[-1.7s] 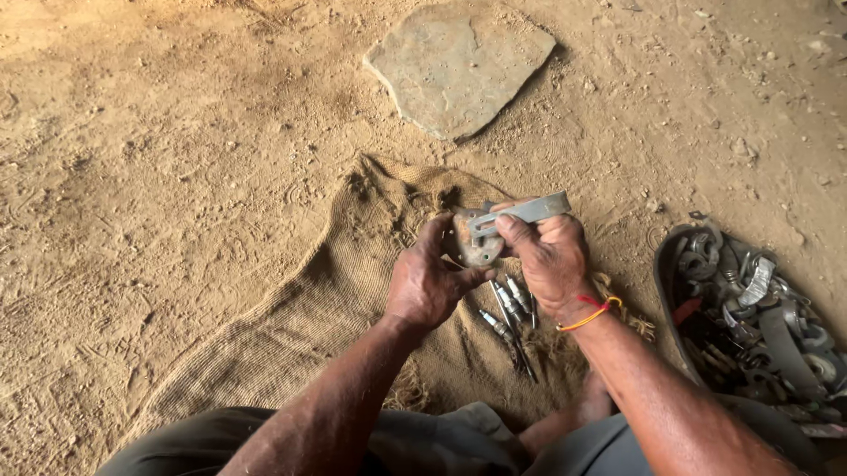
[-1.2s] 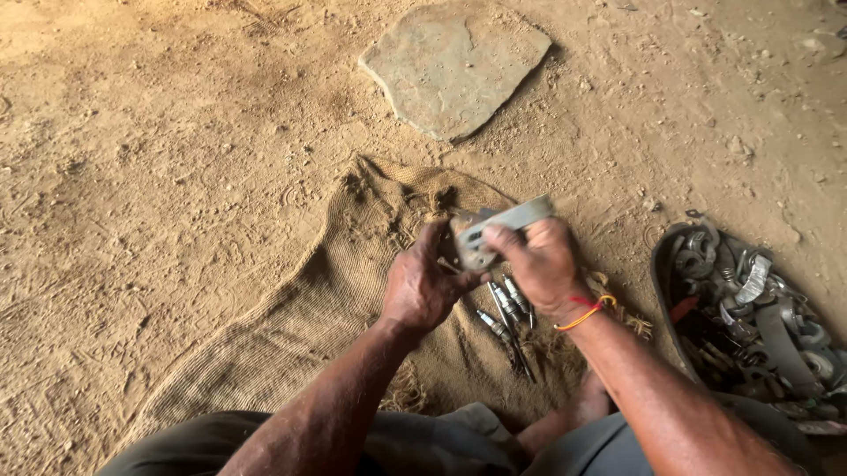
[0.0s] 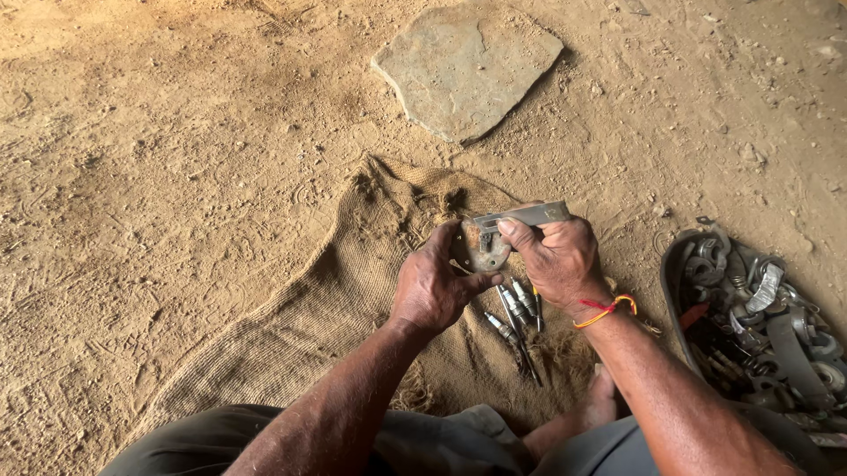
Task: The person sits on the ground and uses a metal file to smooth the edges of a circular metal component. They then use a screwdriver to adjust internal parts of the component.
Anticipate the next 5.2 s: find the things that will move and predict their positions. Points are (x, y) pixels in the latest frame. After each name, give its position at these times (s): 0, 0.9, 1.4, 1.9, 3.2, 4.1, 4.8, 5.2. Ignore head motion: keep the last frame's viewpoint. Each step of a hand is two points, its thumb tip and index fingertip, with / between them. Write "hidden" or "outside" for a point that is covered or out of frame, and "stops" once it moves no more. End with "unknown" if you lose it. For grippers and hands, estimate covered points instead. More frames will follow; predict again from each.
slotted flat metal strip: (521, 217) (527, 234) (541, 219) (534, 223) (549, 212) (533, 221) (538, 218) (531, 222)
right hand: (505, 223)/(507, 224) (504, 238)/(511, 244) (516, 223)/(516, 232) (511, 228)/(512, 236) (531, 213)/(524, 216) (509, 221)/(507, 231) (517, 214)/(513, 227) (508, 219)/(504, 234)

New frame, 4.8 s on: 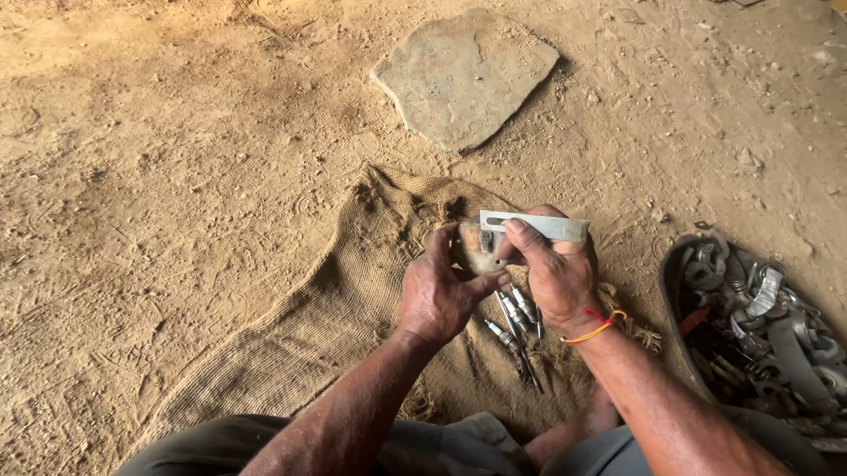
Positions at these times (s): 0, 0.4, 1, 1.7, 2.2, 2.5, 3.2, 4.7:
right hand: (514, 222)/(511, 235) (506, 228)/(502, 241) (507, 226)/(503, 236) (509, 224)/(506, 241) (521, 218)/(513, 232) (506, 227)/(503, 237) (519, 225)/(515, 237) (512, 246)/(507, 255)

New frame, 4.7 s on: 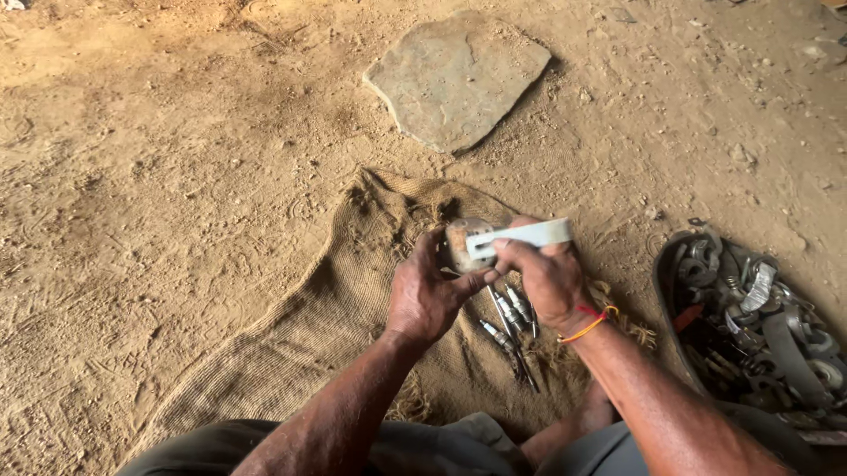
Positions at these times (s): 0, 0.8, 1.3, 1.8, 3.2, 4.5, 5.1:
round rusty metal component: (470, 246) (473, 243) (472, 238) (486, 251) (487, 258) (481, 249) (495, 256)
slotted flat metal strip: (519, 237) (525, 229) (550, 218) (538, 217) (525, 223) (552, 213) (544, 217)
left hand: (497, 277)/(452, 233) (491, 278)/(446, 230) (489, 276)/(447, 222) (501, 294)/(456, 235) stops
right hand: (503, 246)/(498, 256) (510, 224)/(504, 236) (528, 216)/(517, 220) (519, 217)/(514, 216) (499, 224)/(497, 227) (529, 211)/(531, 218) (525, 219)/(522, 219)

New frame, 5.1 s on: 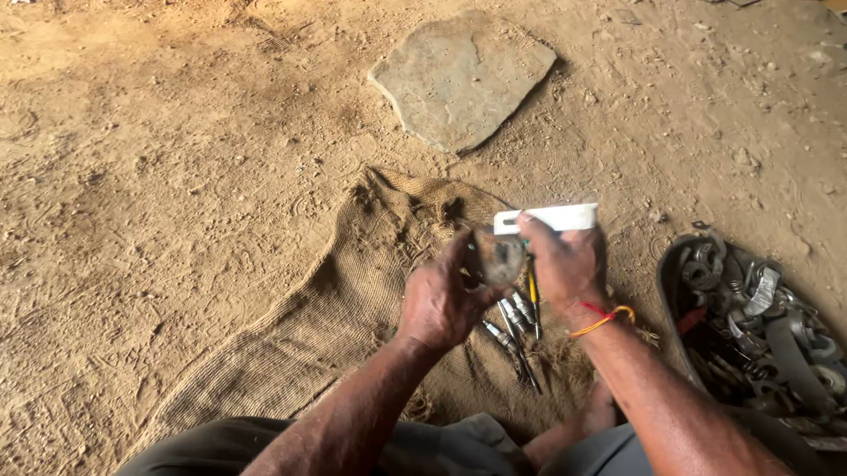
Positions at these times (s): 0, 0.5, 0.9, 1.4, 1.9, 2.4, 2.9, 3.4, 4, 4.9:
round rusty metal component: (496, 258) (471, 242) (481, 245) (476, 248) (475, 245) (475, 245) (467, 246) stops
slotted flat metal strip: (545, 219) (562, 213) (534, 223) (525, 229) (525, 230) (527, 227) (506, 251) (516, 237) (516, 237) (523, 232)
left hand: (500, 293)/(463, 235) (493, 278)/(443, 215) (500, 282)/(452, 218) (496, 283)/(450, 225) (496, 280)/(451, 225) (494, 283)/(451, 230) (489, 276)/(449, 233) (494, 282)/(444, 235) (492, 285)/(444, 238) (496, 275)/(444, 232)
right hand: (527, 221)/(523, 221) (537, 211)/(532, 209) (516, 223)/(510, 224) (504, 237)/(495, 225) (509, 233)/(500, 226) (510, 230)/(501, 231) (485, 259)/(486, 258) (497, 238)/(488, 236) (497, 236)/(489, 240) (508, 232)/(494, 231)

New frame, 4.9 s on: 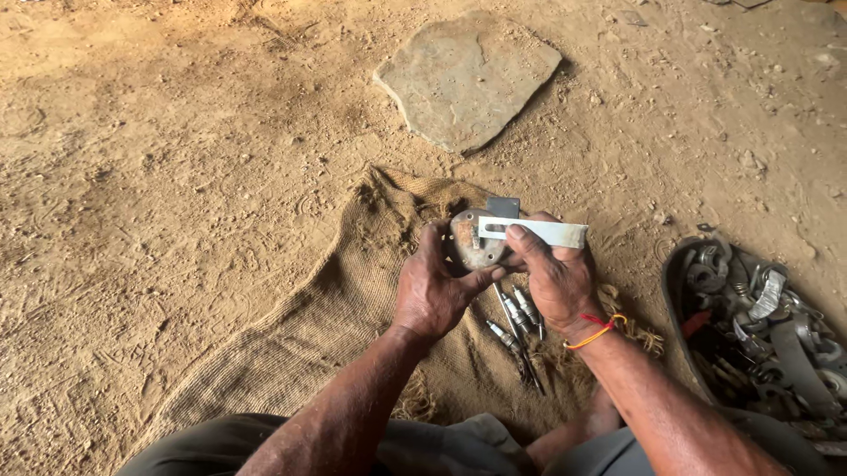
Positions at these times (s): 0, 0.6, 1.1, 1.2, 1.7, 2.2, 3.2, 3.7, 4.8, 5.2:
round rusty metal component: (476, 239) (476, 242) (473, 243) (472, 239) (470, 239) (479, 236) (473, 236) (479, 248) (471, 259) (474, 253)
slotted flat metal strip: (532, 231) (530, 236) (519, 248) (523, 240) (519, 242) (544, 223) (524, 234) (529, 229) (510, 247) (523, 236)
left hand: (504, 274)/(453, 230) (505, 277)/(453, 230) (501, 272)/(452, 238) (503, 273)/(454, 230) (499, 275)/(453, 229) (502, 275)/(456, 223) (448, 253)/(450, 233) (448, 250)/(461, 237) (443, 261)/(458, 263) (446, 254)/(463, 246)
right hand: (517, 231)/(502, 230) (518, 238)/(502, 225) (502, 248)/(487, 240) (510, 243)/(499, 227) (503, 245)/(490, 242) (538, 220)/(519, 224) (508, 233)/(496, 233) (510, 235)/(507, 242) (488, 252)/(494, 254) (515, 241)/(511, 256)

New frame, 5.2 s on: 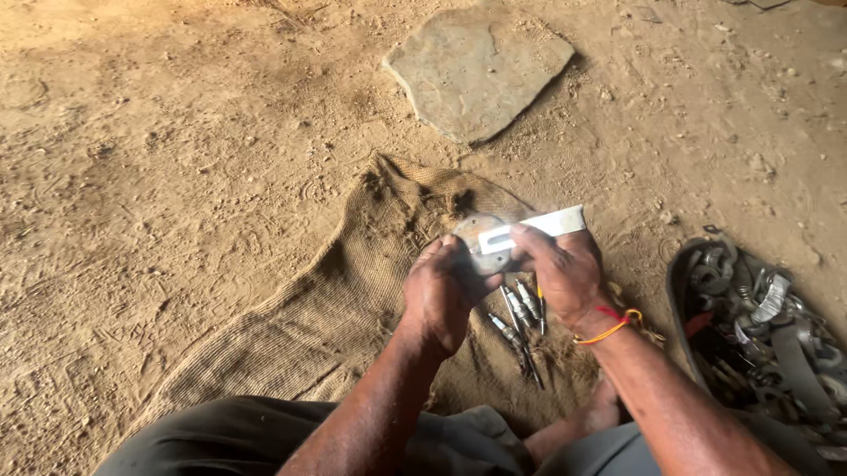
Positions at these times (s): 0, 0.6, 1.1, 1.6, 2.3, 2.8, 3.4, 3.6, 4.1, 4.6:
slotted flat metal strip: (532, 229) (534, 230) (530, 234) (533, 227) (528, 230) (534, 226) (529, 222) (519, 228) (516, 235) (514, 232)
right hand: (524, 234)/(519, 249) (523, 228)/(518, 237) (523, 230)/(519, 233) (522, 228)/(516, 247) (519, 228)/(503, 237) (515, 224)/(515, 231) (540, 216)/(548, 202) (555, 210)/(546, 213) (550, 219)/(532, 228) (548, 216)/(537, 219)

